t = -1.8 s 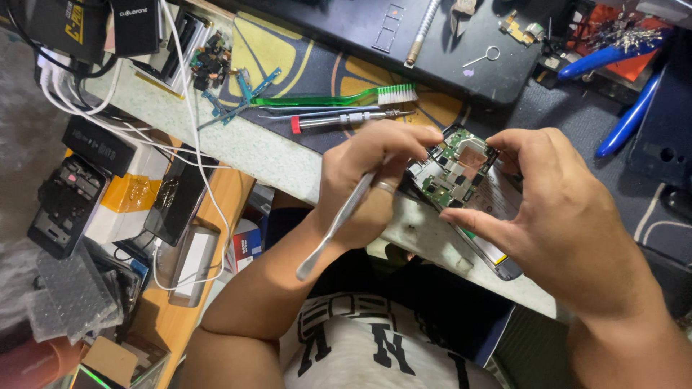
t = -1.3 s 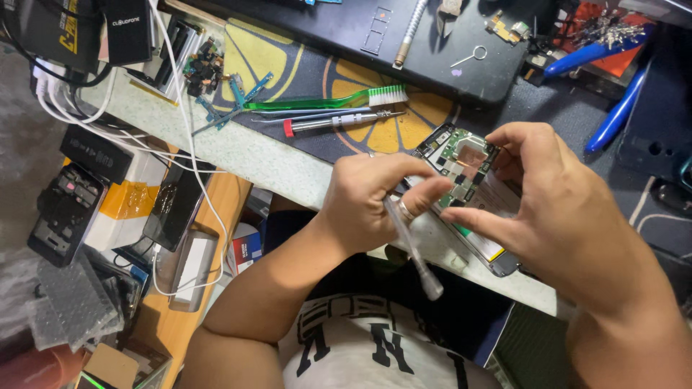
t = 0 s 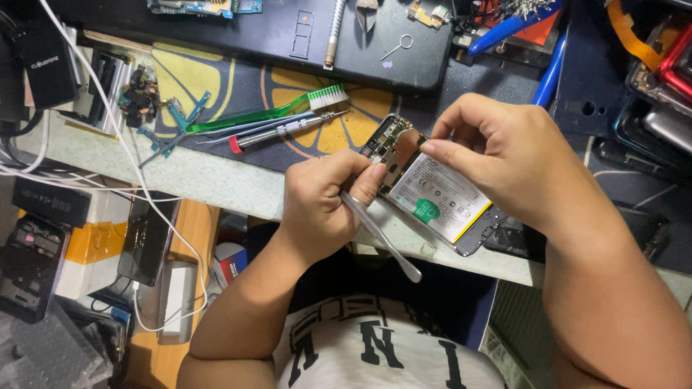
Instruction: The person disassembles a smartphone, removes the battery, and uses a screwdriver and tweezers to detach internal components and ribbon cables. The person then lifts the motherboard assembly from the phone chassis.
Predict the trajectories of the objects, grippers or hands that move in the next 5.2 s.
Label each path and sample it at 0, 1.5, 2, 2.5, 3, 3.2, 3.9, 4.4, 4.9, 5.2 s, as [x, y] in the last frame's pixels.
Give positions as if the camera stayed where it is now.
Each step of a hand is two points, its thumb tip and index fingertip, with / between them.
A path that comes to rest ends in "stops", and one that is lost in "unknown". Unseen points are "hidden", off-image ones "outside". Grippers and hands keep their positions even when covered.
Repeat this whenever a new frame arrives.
metal pry spudger: [373, 229] [345, 237] [344, 236] [348, 240] [348, 239] [347, 243] [348, 247] [367, 237] [354, 235] [338, 225]
green phone motherboard: [395, 155] [390, 140] [391, 137] [392, 138] [400, 143] [401, 147] [402, 152] [409, 158] [404, 163] [403, 167]
left hand: [384, 168]/[373, 176] [368, 158]/[362, 166] [371, 163]/[359, 163] [373, 165]/[359, 165] [374, 167]/[359, 169] [377, 171]/[360, 172] [379, 175]/[364, 179] [383, 169]/[369, 175] [376, 168]/[370, 168] [367, 158]/[370, 158]
right hand: [431, 149]/[439, 144] [452, 127]/[454, 121] [457, 129]/[460, 120] [458, 131]/[466, 121] [465, 132]/[476, 128] [461, 129]/[477, 126] [445, 137]/[445, 92] [420, 186]/[401, 103] [422, 181]/[413, 134] [435, 150]/[420, 135]

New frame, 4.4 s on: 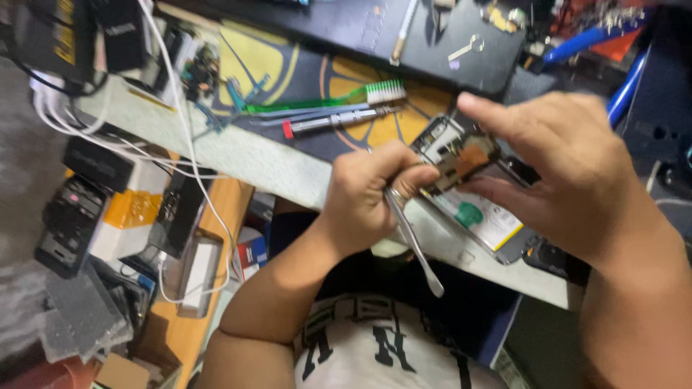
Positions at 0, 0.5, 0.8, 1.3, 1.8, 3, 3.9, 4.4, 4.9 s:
metal pry spudger: [409, 236] [395, 232] [379, 220] [398, 227] [412, 241] [445, 270] [456, 251] [387, 202] [252, 84]
green phone motherboard: [462, 161] [454, 166] [451, 170] [472, 145] [481, 160] [472, 173] [471, 163] [476, 156] [480, 133]
left hand: [433, 169]/[417, 174] [426, 167]/[418, 167] [418, 157]/[419, 158] [443, 179]/[429, 119] [449, 185]/[444, 129] [441, 187]/[450, 151] [429, 170]/[434, 148] [335, 140]/[347, 130] [215, 77]/[218, 69]
right hand: [467, 190]/[464, 105] [470, 186]/[468, 137] [486, 156]/[470, 140] [516, 127]/[493, 121] [504, 136]/[480, 130] [468, 185]/[449, 158] [470, 167]/[463, 141] [475, 164]/[469, 134] [490, 148]/[475, 109]

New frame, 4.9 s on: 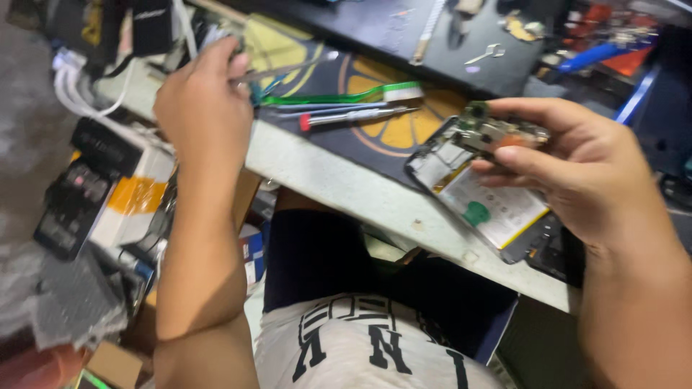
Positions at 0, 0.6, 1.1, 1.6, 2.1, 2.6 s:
metal pry spudger: [276, 70] [459, 217] [453, 225] [474, 242] [474, 239] [417, 202]
green phone motherboard: [497, 134] [502, 141] [497, 147] [494, 151] [482, 161] [461, 168]
left hand: [241, 60]/[244, 53] [473, 171]/[474, 107] [470, 175]/[471, 116] [470, 168]/[483, 122] [452, 169]/[463, 140] [378, 114]/[381, 95]
right hand: [506, 148]/[494, 110] [511, 160]/[511, 94] [504, 161]/[496, 125] [496, 169]/[499, 130] [471, 172]/[476, 143] [467, 177]/[473, 149]

